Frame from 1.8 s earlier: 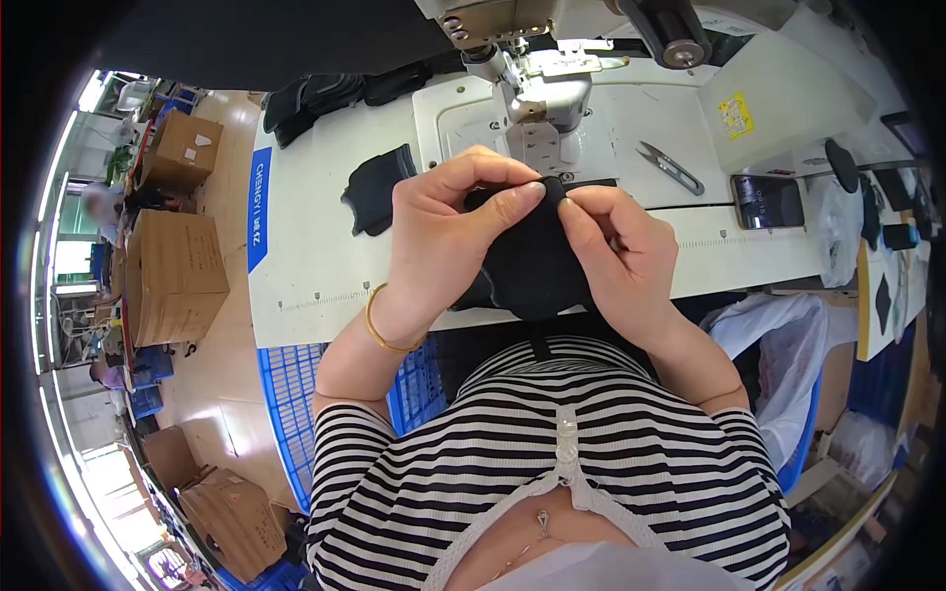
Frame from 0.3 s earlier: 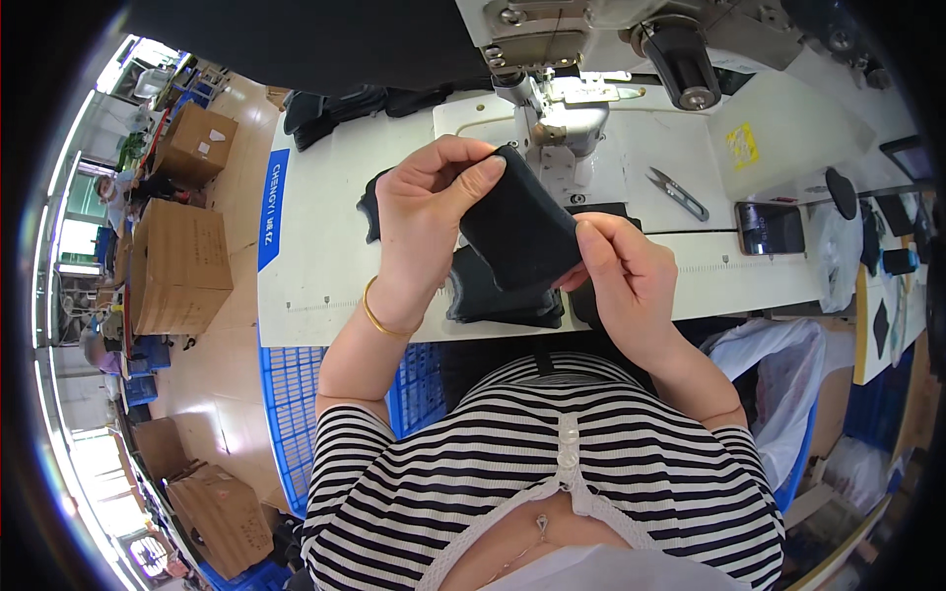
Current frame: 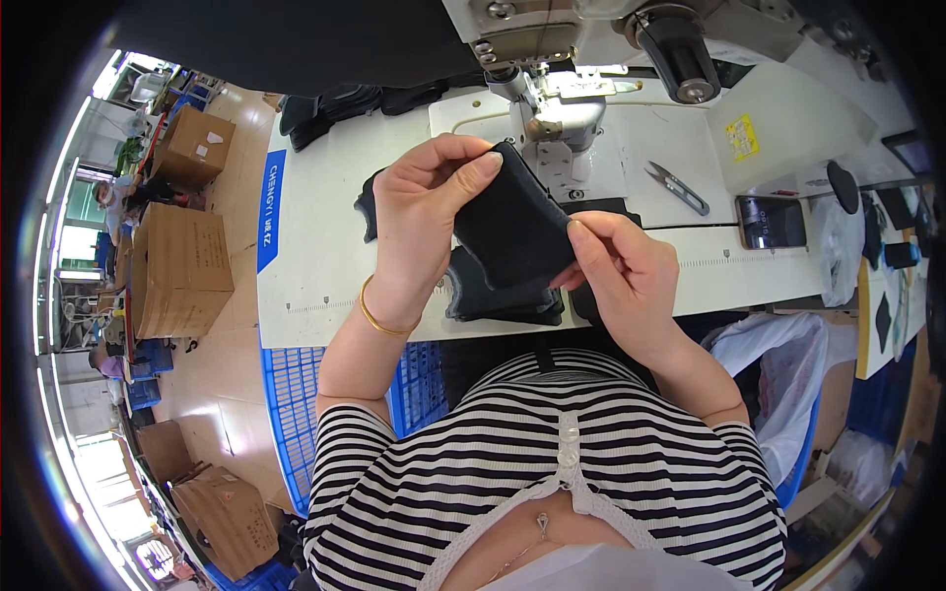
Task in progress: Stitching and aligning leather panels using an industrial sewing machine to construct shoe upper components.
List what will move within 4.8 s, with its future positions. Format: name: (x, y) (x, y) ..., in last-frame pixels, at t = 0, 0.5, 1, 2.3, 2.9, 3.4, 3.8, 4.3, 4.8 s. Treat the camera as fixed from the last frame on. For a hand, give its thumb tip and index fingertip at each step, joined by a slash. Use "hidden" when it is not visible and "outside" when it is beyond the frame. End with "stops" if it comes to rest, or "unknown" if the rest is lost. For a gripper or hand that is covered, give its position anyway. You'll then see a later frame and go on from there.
dark fabric-lined shoe panel: (513, 222) (524, 229) (513, 215) (506, 175) (507, 173) (504, 169) (500, 174) (497, 165) (488, 147)
left hand: (492, 160)/(488, 145) (517, 172)/(510, 168) (515, 147)/(515, 141) (508, 101)/(500, 93) (508, 114)/(512, 93) (513, 119)/(509, 105) (513, 116)/(496, 108) (508, 103)/(499, 90) (479, 71)/(479, 49)
right hand: (577, 233)/(562, 222) (570, 225)/(565, 214) (560, 204)/(556, 198) (561, 151)/(549, 157) (567, 193)/(554, 199) (562, 197)/(554, 201) (564, 198)/(550, 196) (561, 179)/(546, 183) (551, 150)/(533, 155)

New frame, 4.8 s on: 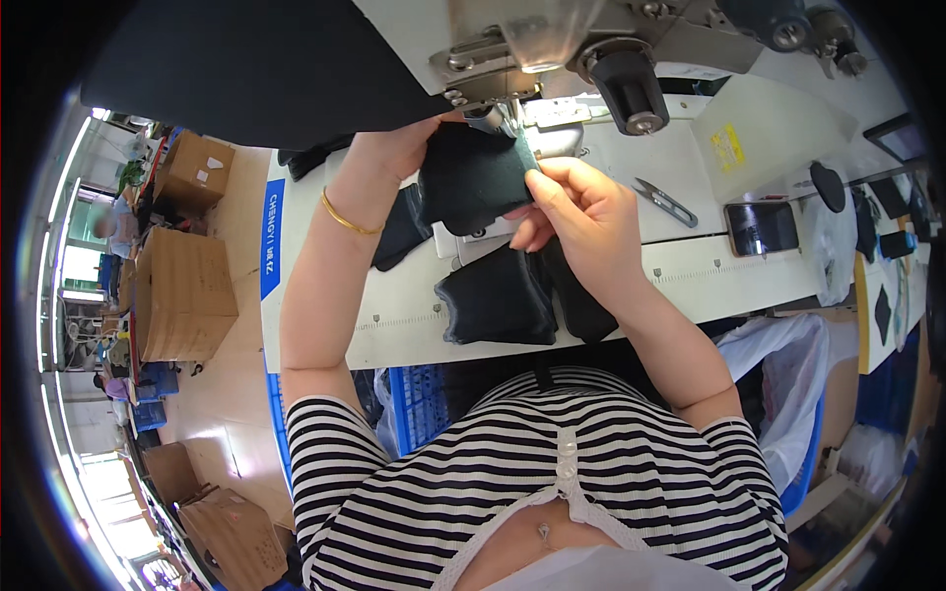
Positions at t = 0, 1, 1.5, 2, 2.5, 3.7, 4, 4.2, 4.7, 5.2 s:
dark fabric-lined shoe panel: (475, 177) (507, 160) (496, 157) (489, 155) (485, 152) (494, 154) (496, 154) (493, 155) (481, 158) (387, 194)
left hand: (463, 102)/(461, 80) (512, 196)/(519, 179) (510, 201)/(527, 187) (505, 201)/(526, 182) (496, 193)/(519, 173) unknown
right hand: (533, 177)/(517, 183) (545, 191)/(533, 197) (546, 185)/(530, 201) (543, 184)/(538, 207) (538, 172)/(531, 198) (538, 200)/(524, 215) (533, 210)/(519, 225) (527, 217)/(518, 232) (536, 249)/(532, 253) (601, 273)/(629, 229)

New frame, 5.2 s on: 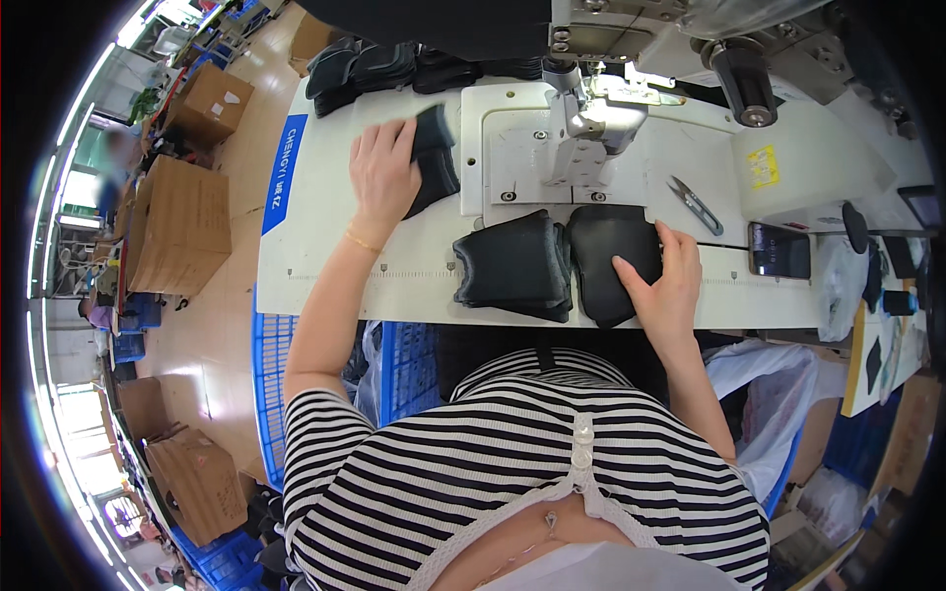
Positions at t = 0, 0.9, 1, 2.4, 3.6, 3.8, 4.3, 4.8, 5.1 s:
dark fabric-lined shoe panel: (429, 136) (422, 175) stops
dark fabric-lined shoe panel: (508, 263) (527, 269) (526, 268) (575, 266) (562, 228) (550, 214) (543, 194) (541, 168) (541, 170)
black leather panel: (609, 259) (611, 263) (612, 263) (610, 228) hidden hidden hidden hidden hidden
left hand: (402, 155)/(413, 119) (526, 230)/(528, 221) (529, 231)/(532, 221) (576, 225)/(576, 212) (567, 185)/(566, 171) (544, 159)/(542, 141) (548, 130)/(549, 119) (556, 107)/(555, 96) (551, 106)/(550, 97)
right hand: (622, 261)/(658, 223) (657, 235)/(657, 221) (654, 234)/(655, 220) (607, 229)/(605, 208) (610, 227)/(608, 211) (607, 233)/(605, 220) (601, 220)/(596, 207) (607, 190)/(595, 182) (606, 190)/(594, 182)

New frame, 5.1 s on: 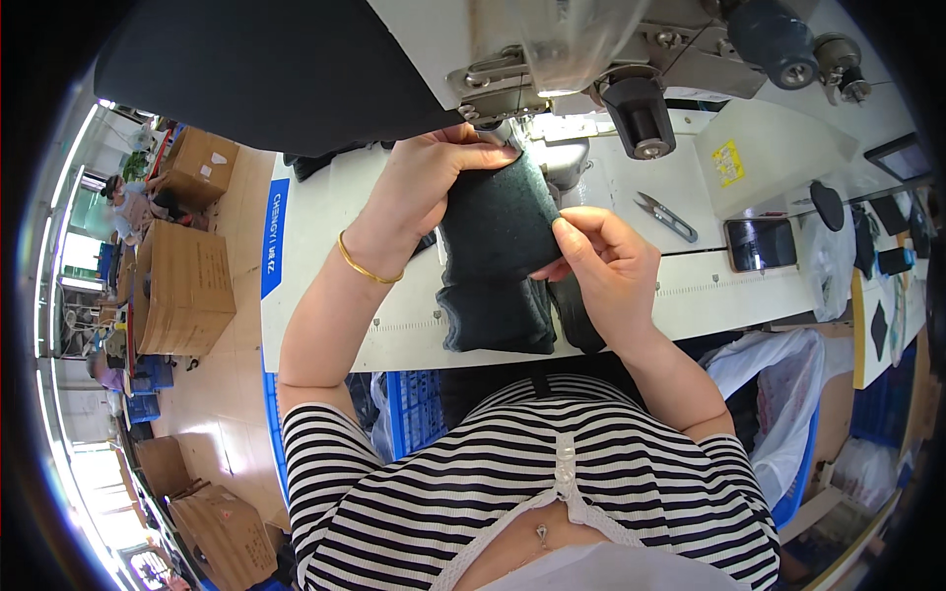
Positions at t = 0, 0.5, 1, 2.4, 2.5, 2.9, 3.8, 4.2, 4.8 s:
dark fabric-lined shoe panel: (500, 217) (495, 216) (495, 210) (519, 202) (520, 203) (525, 202) (522, 206) (494, 217) (488, 215)
left hand: (500, 153)/(499, 143) (499, 148)/(490, 137) (499, 148)/(501, 137) (320, 177)/(292, 169) (290, 190)/(261, 180) (317, 146)/(316, 104) (505, 144)/(504, 141) (513, 163)/(520, 151) (509, 161)/(505, 146)
right hand: (561, 227)/(550, 220) (558, 227)/(547, 217) (553, 238)/(544, 238) (583, 218)/(574, 220) (584, 218)/(575, 220) (588, 218)/(580, 219) (576, 222)/(568, 222) (558, 239)/(549, 236) (550, 241)/(541, 239)

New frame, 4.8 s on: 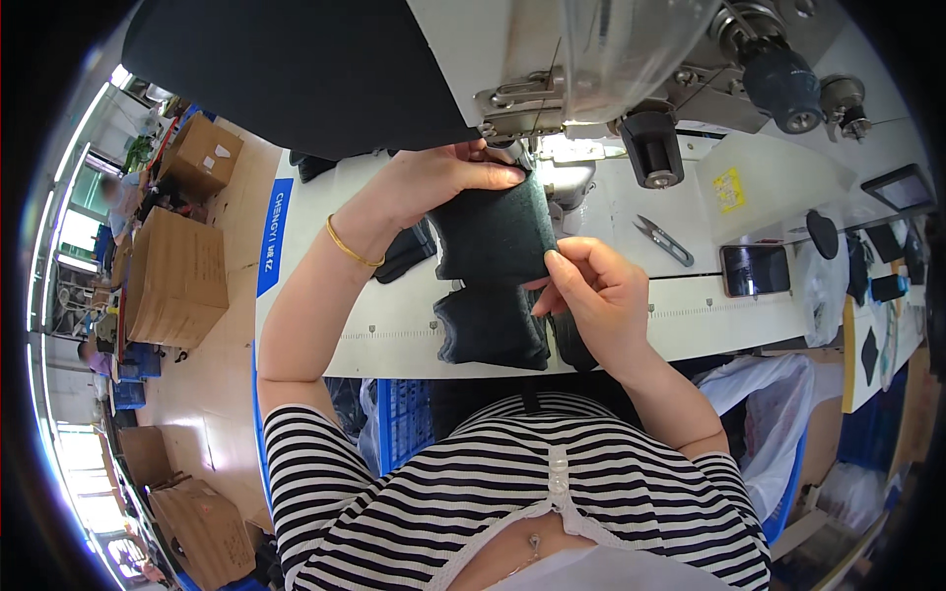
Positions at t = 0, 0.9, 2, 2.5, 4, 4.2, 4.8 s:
dark fabric-lined shoe panel: (492, 230) (489, 216) (509, 203) (493, 180) (509, 171) (507, 165) (520, 172)
left hand: (516, 179)/(513, 163) (504, 152)/(501, 144) (523, 229)/(515, 192) (516, 250)/(534, 219) (501, 213)/(525, 197) (496, 204)/(521, 188) (500, 181)/(514, 162)
right hand: (551, 259)/(542, 257) (553, 235)/(542, 238) (554, 234)/(543, 232) (553, 235)/(540, 243) (545, 205)/(533, 226) (543, 211)/(529, 226) (538, 229)/(524, 243)

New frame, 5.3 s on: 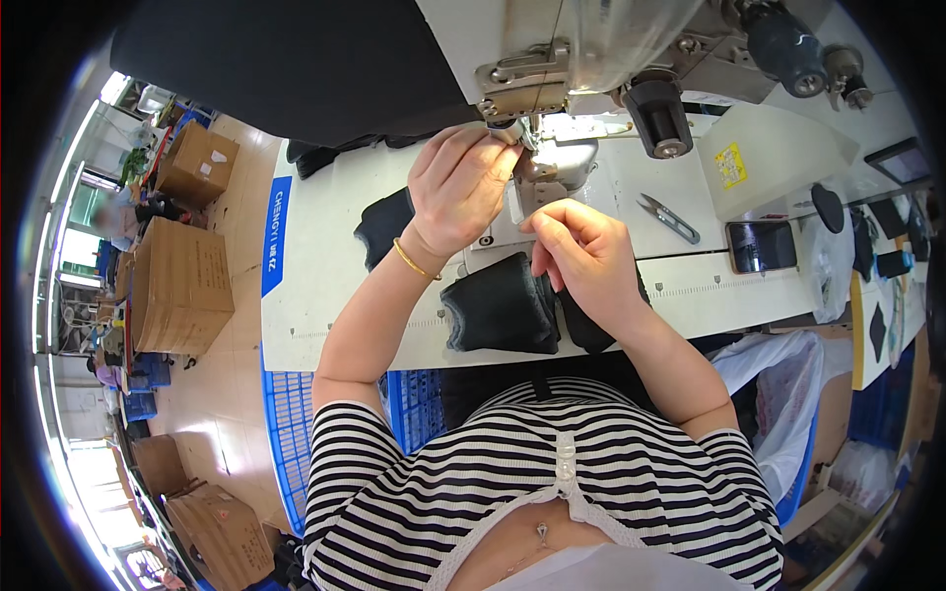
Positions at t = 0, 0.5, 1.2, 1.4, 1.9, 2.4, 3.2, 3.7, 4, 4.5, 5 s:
dark fabric-lined shoe panel: (523, 154) (505, 156) (390, 225) stops
dark fabric-lined shoe panel: (498, 307) (498, 307) (498, 307) (498, 307) (510, 307) (457, 336) (460, 340) (452, 356) (459, 357) (481, 376) (510, 349)
black leather panel: (588, 318) (588, 318) (588, 318) (588, 318) (581, 293) (529, 283) (505, 277) (494, 289) (469, 301) (488, 325) hidden
left hand: (505, 161)/(515, 142) (498, 161)/(495, 137) (492, 267)/(483, 236) (518, 278)/(510, 256) (506, 272)/(503, 261) (515, 296)/(519, 287) (404, 139)/(397, 98) (350, 124)/(353, 105) (365, 110)/(365, 112) (380, 128)/(368, 118) (545, 277)/(541, 259)
right hand: (540, 222)/(527, 237) (595, 258)/(620, 227) (610, 275)/(639, 235) (628, 264)/(632, 244) (638, 255)/(638, 239) (607, 261)/(602, 245) (556, 272)/(552, 262) (556, 287)/(553, 279) (565, 289)/(562, 279) (581, 293)/(577, 283) (565, 271)/(560, 258)

